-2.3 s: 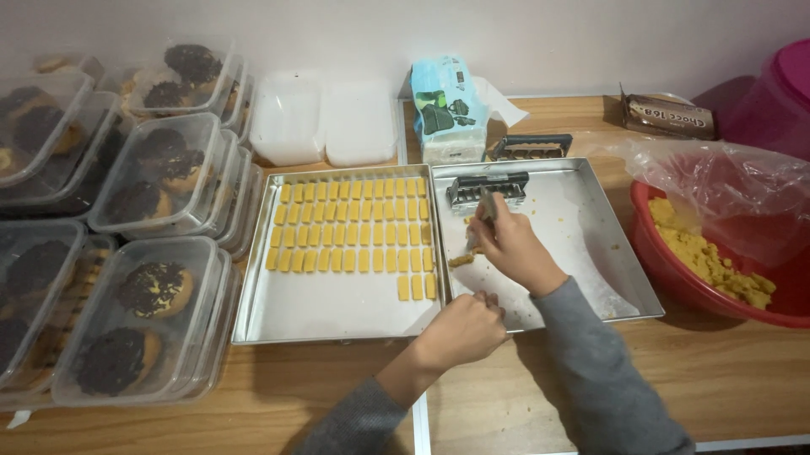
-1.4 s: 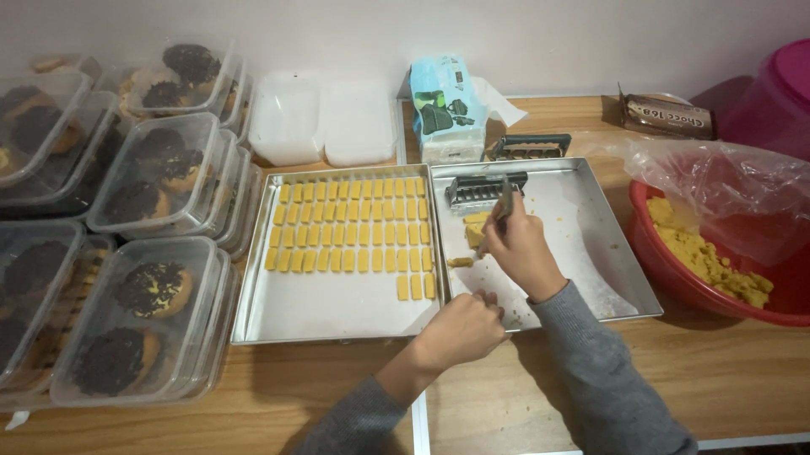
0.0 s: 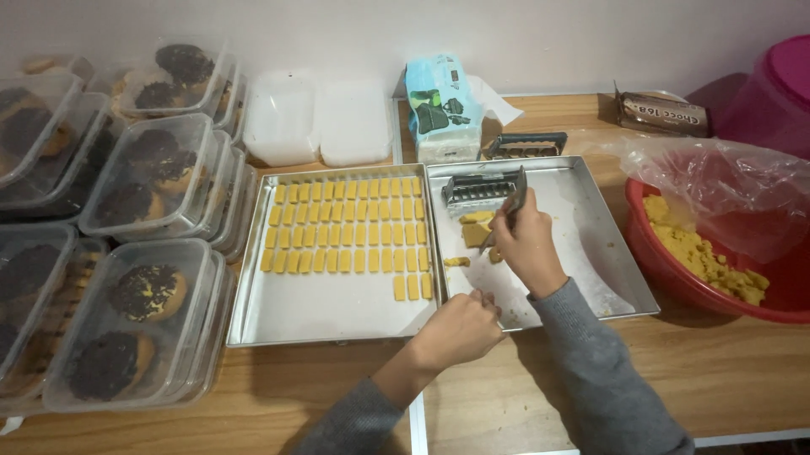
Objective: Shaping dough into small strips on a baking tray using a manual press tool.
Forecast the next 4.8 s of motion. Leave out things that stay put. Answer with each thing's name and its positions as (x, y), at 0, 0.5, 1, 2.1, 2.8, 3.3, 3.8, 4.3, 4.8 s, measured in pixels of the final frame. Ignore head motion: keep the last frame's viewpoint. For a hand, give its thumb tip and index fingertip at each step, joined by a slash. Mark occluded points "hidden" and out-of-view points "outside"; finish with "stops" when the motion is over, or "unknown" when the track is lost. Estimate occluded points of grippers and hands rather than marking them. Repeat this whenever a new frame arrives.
metal spoon: (509, 211) (530, 203) (539, 202) stops
ragged dough scrap: (495, 254) (512, 255) (512, 255) (512, 255) (512, 255) (513, 254) (514, 251) stops
right hand: (500, 216)/(504, 208) (522, 210)/(524, 202) (531, 205)/(532, 198) (518, 205)/(535, 203) (529, 201)/(530, 195) (531, 203)/(532, 194) (531, 204)/(533, 196) (526, 208)/(528, 201) (523, 200)/(526, 196)

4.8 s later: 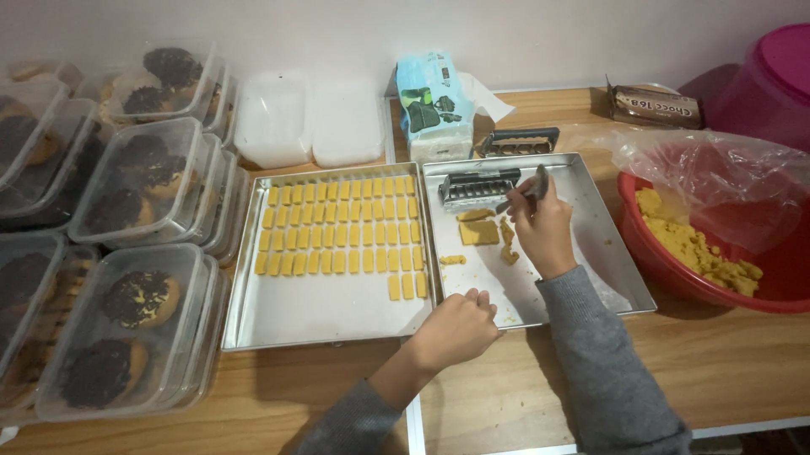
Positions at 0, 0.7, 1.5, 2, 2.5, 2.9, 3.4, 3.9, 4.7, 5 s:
metal spoon: (529, 192) (518, 195) (507, 202) (533, 188) (546, 212) (511, 291) (517, 291) (515, 290) (515, 289) (510, 281)
right hand: (516, 195)/(518, 192) (506, 198)/(509, 194) (496, 206)/(495, 207) (525, 188)/(526, 188) (552, 211)/(538, 209) (491, 301)/(490, 289) (503, 297)/(499, 286) (505, 296)/(501, 286) (504, 296)/(502, 282) (507, 295)/(497, 272)

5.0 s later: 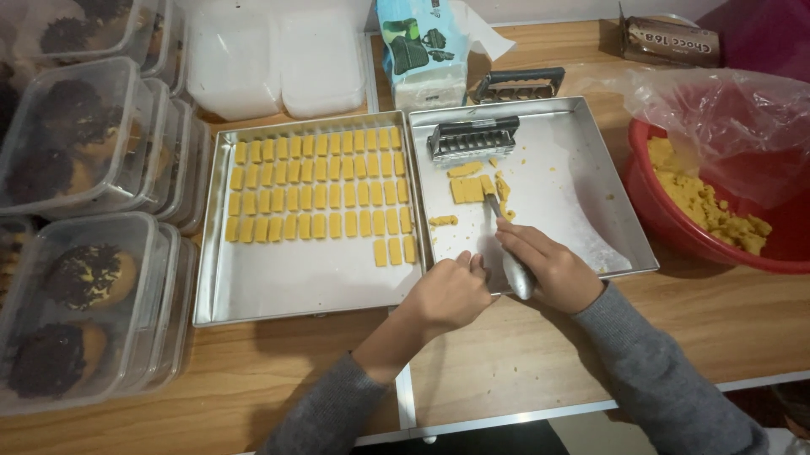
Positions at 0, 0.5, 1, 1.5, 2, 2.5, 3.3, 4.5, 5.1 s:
metal spoon: (506, 245) (510, 240) (577, 203) (592, 201) (594, 198) (597, 199) (577, 206) (508, 276) (515, 274)
yellow dough strip: (487, 186) (494, 165) (495, 163) hidden hidden hidden (465, 206) (445, 220) (447, 219)
left hand: (477, 288)/(475, 284) (502, 307)/(480, 282) (456, 230)/(451, 228) (488, 175)/(502, 154) (480, 166)/(492, 162) (487, 167)/(491, 163) (460, 212)/(457, 185) (450, 219)/(438, 196) (451, 221)/(441, 197)
right hand: (502, 260)/(492, 236) (505, 254)/(491, 231) (575, 205)/(564, 196) (597, 197)/(583, 190) (600, 194)/(583, 189) (601, 193)/(585, 188) (579, 204)/(562, 201) (520, 288)/(508, 284) (527, 283)/(515, 283)

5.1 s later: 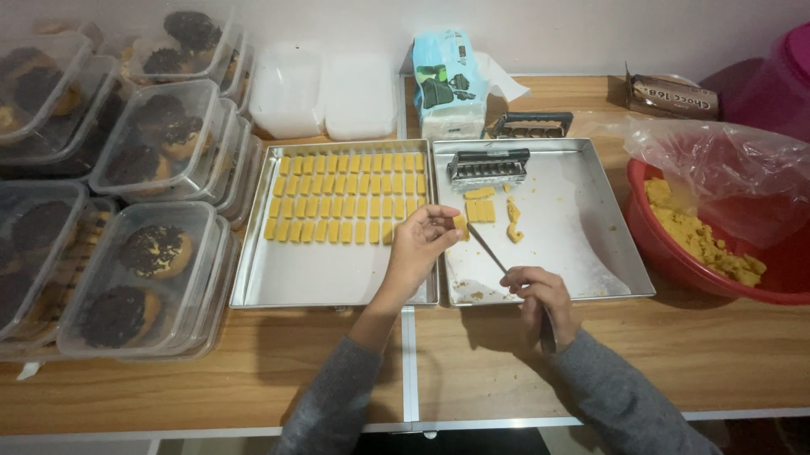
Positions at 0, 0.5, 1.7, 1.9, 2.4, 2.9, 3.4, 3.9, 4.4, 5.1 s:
metal spoon: (519, 282) (535, 275) (518, 298) (514, 319) (542, 276) (524, 281) (528, 279) (537, 276) (529, 279) (543, 265)
yellow dough strip: (461, 226) (466, 230) (467, 229) (467, 229) (468, 231) (470, 237) (469, 237) (464, 233) (461, 236) (383, 253)
left hand: (464, 233)/(457, 212) (468, 234)/(463, 214) (457, 225)/(467, 210) (458, 225)/(466, 209) (464, 227)/(467, 211) (471, 234)/(458, 208) (471, 233)/(467, 216) (464, 227)/(462, 215) (460, 226)/(460, 216) (385, 240)/(381, 231)
right hand: (530, 290)/(519, 290) (555, 282)/(537, 283) (521, 312)/(515, 306) (520, 332)/(517, 331) (555, 280)/(542, 277) (530, 287)/(521, 282) (536, 291)/(526, 283) (554, 284)/(541, 279) (541, 281)/(530, 279) (561, 263)/(547, 266)

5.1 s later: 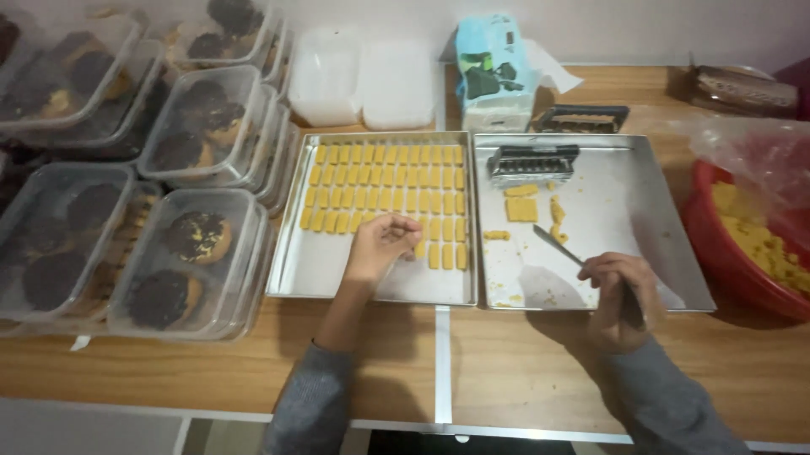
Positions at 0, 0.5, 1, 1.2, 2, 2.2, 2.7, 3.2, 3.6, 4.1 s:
metal spoon: (595, 272) (587, 267) (590, 267) (592, 267) (594, 268) (595, 268) (593, 268) (595, 267) (610, 246) (571, 274)
left hand: (422, 235)/(418, 225) (420, 248)/(420, 246) (420, 277)/(422, 243) (419, 274)/(423, 238) (419, 271)/(424, 239) (419, 271)/(424, 239) (420, 270)/(424, 240) (418, 270)/(424, 239) (420, 263)/(419, 240) (504, 299)/(511, 286)
right hand: (617, 271)/(599, 273) (607, 266)/(591, 266) (611, 266)/(595, 265) (613, 266)/(599, 264) (616, 266)/(600, 265) (617, 266)/(602, 264) (616, 265)/(602, 264) (618, 264)/(601, 262) (630, 252)/(616, 240) (557, 287)/(561, 269)

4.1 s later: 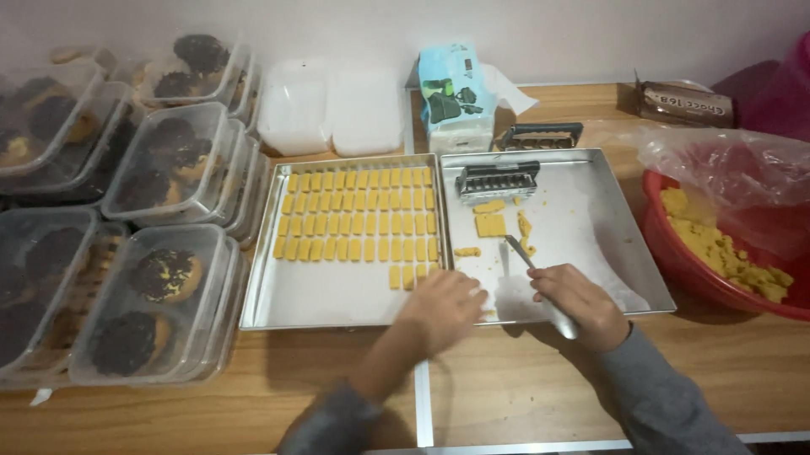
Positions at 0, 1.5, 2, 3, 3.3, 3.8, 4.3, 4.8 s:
metal spoon: (539, 284) (528, 282) (520, 277) (523, 279) (511, 302) (507, 312) (552, 285) (559, 283)
yellow dough strip: (500, 225) (503, 222) (502, 223) (501, 216) (481, 231) (471, 242) (462, 240) (480, 260)
left hand: (480, 313)/(486, 300) (500, 319)/(495, 323) (499, 319)/(496, 321) (493, 288)/(499, 283) (475, 239)/(477, 241) (473, 239)/(470, 241) (466, 236)/(459, 219) (486, 257)/(486, 242)
right hand: (527, 298)/(529, 280) (516, 295)/(514, 285) (506, 292)/(503, 275) (514, 295)/(501, 277) (516, 322)/(504, 305) (504, 328)/(498, 318) (560, 288)/(549, 292) (567, 285)/(559, 292)

